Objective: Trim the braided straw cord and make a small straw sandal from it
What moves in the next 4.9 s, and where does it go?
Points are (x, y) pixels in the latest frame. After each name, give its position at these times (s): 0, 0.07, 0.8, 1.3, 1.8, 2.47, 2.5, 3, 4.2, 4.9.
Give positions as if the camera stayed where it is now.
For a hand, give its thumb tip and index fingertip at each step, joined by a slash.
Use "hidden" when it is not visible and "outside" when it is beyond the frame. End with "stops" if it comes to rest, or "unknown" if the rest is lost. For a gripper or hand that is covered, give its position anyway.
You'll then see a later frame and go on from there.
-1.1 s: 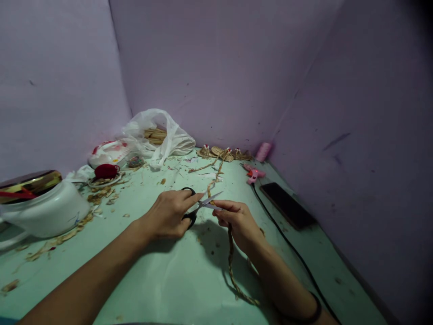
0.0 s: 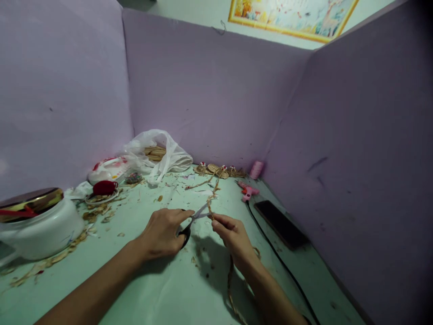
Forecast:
black-handled scissors: (194, 219) (194, 219) (195, 228) (184, 208) (195, 221) (195, 227) stops
braided straw cord: (218, 224) (217, 224) (222, 240) (215, 235) (218, 234) (217, 237) (217, 237) (214, 238) (216, 239) (218, 238)
left hand: (183, 232)/(197, 215) (181, 234)/(198, 215) (179, 237)/(201, 230) (193, 221)/(190, 209) (184, 234)/(200, 215) (180, 239)/(201, 222) (179, 239)/(201, 223) (185, 244)/(204, 227) (176, 236)/(200, 220) (179, 237)/(200, 229)
right hand: (211, 222)/(206, 216) (211, 224)/(205, 217) (210, 233)/(205, 231) (211, 234)/(205, 221) (211, 228)/(205, 223) (208, 233)/(204, 227) (208, 233)/(204, 227) (207, 237)/(202, 230) (206, 238)/(205, 230) (212, 239)/(206, 230)

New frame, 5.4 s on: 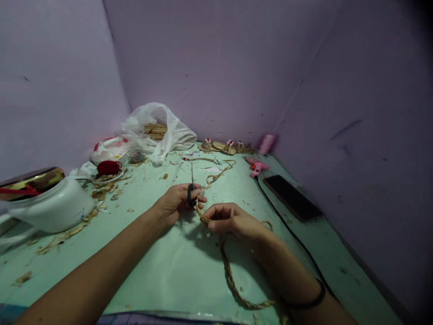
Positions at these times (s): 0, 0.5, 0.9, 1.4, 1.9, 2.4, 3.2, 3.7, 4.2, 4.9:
black-handled scissors: (192, 187) (173, 170) (181, 173) (198, 193) (201, 199) (203, 204) (204, 203) stops
braided straw cord: (207, 222) (204, 218) (202, 216) (220, 197) (222, 202) (221, 203) (220, 207) (221, 202) (220, 206) (219, 206)
left hand: (201, 192)/(199, 187) (188, 177)/(179, 166) (196, 180)/(185, 170) (189, 205)/(200, 189) (186, 210)/(204, 192) (190, 214)/(207, 205) (191, 215)/(205, 199) (190, 212)/(205, 206) (190, 213)/(205, 194) (190, 213)/(205, 189)
right hand: (209, 228)/(206, 218) (201, 227)/(198, 220) (199, 220)/(200, 216) (219, 200)/(217, 194) (216, 204)/(213, 198) (217, 204)/(216, 200) (214, 206)/(213, 203) (217, 202)/(219, 200) (214, 204)/(213, 200) (216, 207)/(211, 199)

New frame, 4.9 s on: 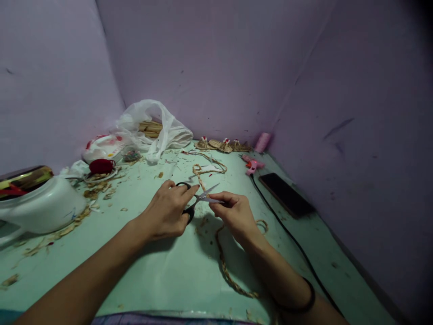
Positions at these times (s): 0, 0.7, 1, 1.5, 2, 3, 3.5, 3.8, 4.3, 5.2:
black-handled scissors: (198, 199) (183, 178) (181, 183) (191, 186) (186, 184) (172, 175) (185, 187) (196, 196) (196, 201) (190, 188)
braided straw cord: (214, 204) (213, 200) (208, 201) (212, 198) (215, 197) (198, 209) (211, 199) (216, 195) (214, 204) (213, 194)
left hand: (184, 211)/(200, 188) (179, 193)/(187, 179) (190, 196)/(190, 184) (187, 204)/(195, 187) (179, 197)/(189, 185) (193, 182)/(181, 172) (188, 201)/(193, 187) (186, 208)/(200, 187) (183, 213)/(201, 195) (182, 201)/(193, 188)
right hand: (210, 205)/(206, 197) (209, 203)/(210, 196) (206, 207)/(206, 200) (211, 205)/(204, 190) (212, 201)/(206, 188) (195, 213)/(194, 207) (208, 199)/(207, 195) (213, 198)/(210, 192) (209, 202)/(205, 198) (213, 196)/(209, 192)

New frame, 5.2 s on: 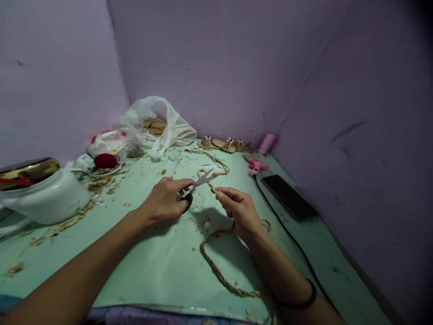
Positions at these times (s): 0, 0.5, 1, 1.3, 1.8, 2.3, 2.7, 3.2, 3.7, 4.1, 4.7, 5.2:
black-handled scissors: (194, 186) (193, 185) (169, 167) (155, 157) (160, 174) (146, 178) stops
braided straw cord: (216, 193) (218, 193) (203, 207) (207, 197) (210, 196) (201, 209) (185, 229) (206, 201) (200, 204) stops
right hand: (217, 194)/(212, 190) (216, 194)/(213, 191) (202, 210)/(200, 208) (206, 202)/(207, 201) (209, 199)/(208, 197) (201, 212)/(198, 212) (193, 230)/(189, 229) (204, 203)/(205, 205) (200, 211)/(194, 207) (201, 206)/(195, 203) (204, 207)/(198, 205) (199, 208)/(194, 203)

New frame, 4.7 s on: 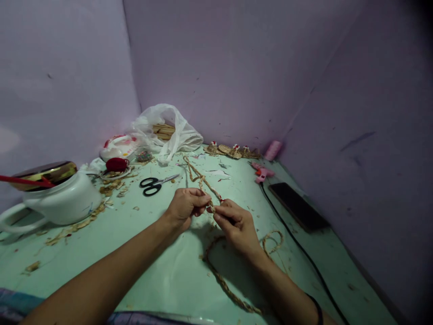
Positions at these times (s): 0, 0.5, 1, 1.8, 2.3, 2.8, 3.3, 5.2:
black-handled scissors: (158, 183) (158, 183) (158, 183) (161, 182) (171, 175) (205, 202) (203, 203) (207, 206)
braided straw cord: (211, 209) (210, 209) (213, 207) (226, 199) (228, 197) (228, 202) (227, 204) (226, 208)
left hand: (213, 196)/(207, 201) (207, 187)/(203, 191) (212, 194)/(210, 197) (153, 191)/(157, 186) (181, 178)/(179, 169) (191, 211)/(204, 197) (185, 212)/(204, 206) (194, 213)/(207, 208)
right hand: (212, 213)/(206, 211) (208, 215)/(202, 209) (211, 212)/(208, 211) (222, 202)/(222, 197) (226, 199)/(226, 195) (226, 202)/(225, 203) (224, 202)/(223, 205) (218, 208)/(218, 205)

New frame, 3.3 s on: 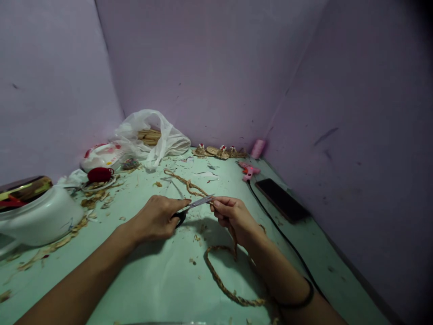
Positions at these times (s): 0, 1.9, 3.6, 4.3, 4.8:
black-handled scissors: (189, 207) (193, 209) (139, 201) (139, 201) (141, 195)
braided straw cord: (213, 205) (212, 210) (197, 209) (209, 211) (206, 210)
left hand: (173, 217)/(192, 209) (182, 218)/(195, 211) (194, 186)/(190, 192) (190, 151)/(187, 151) (136, 206)/(140, 198)
right hand: (210, 204)/(210, 207) (204, 210)/(205, 207) (192, 214)/(190, 220) (203, 203)/(202, 204) (201, 207)/(201, 209)

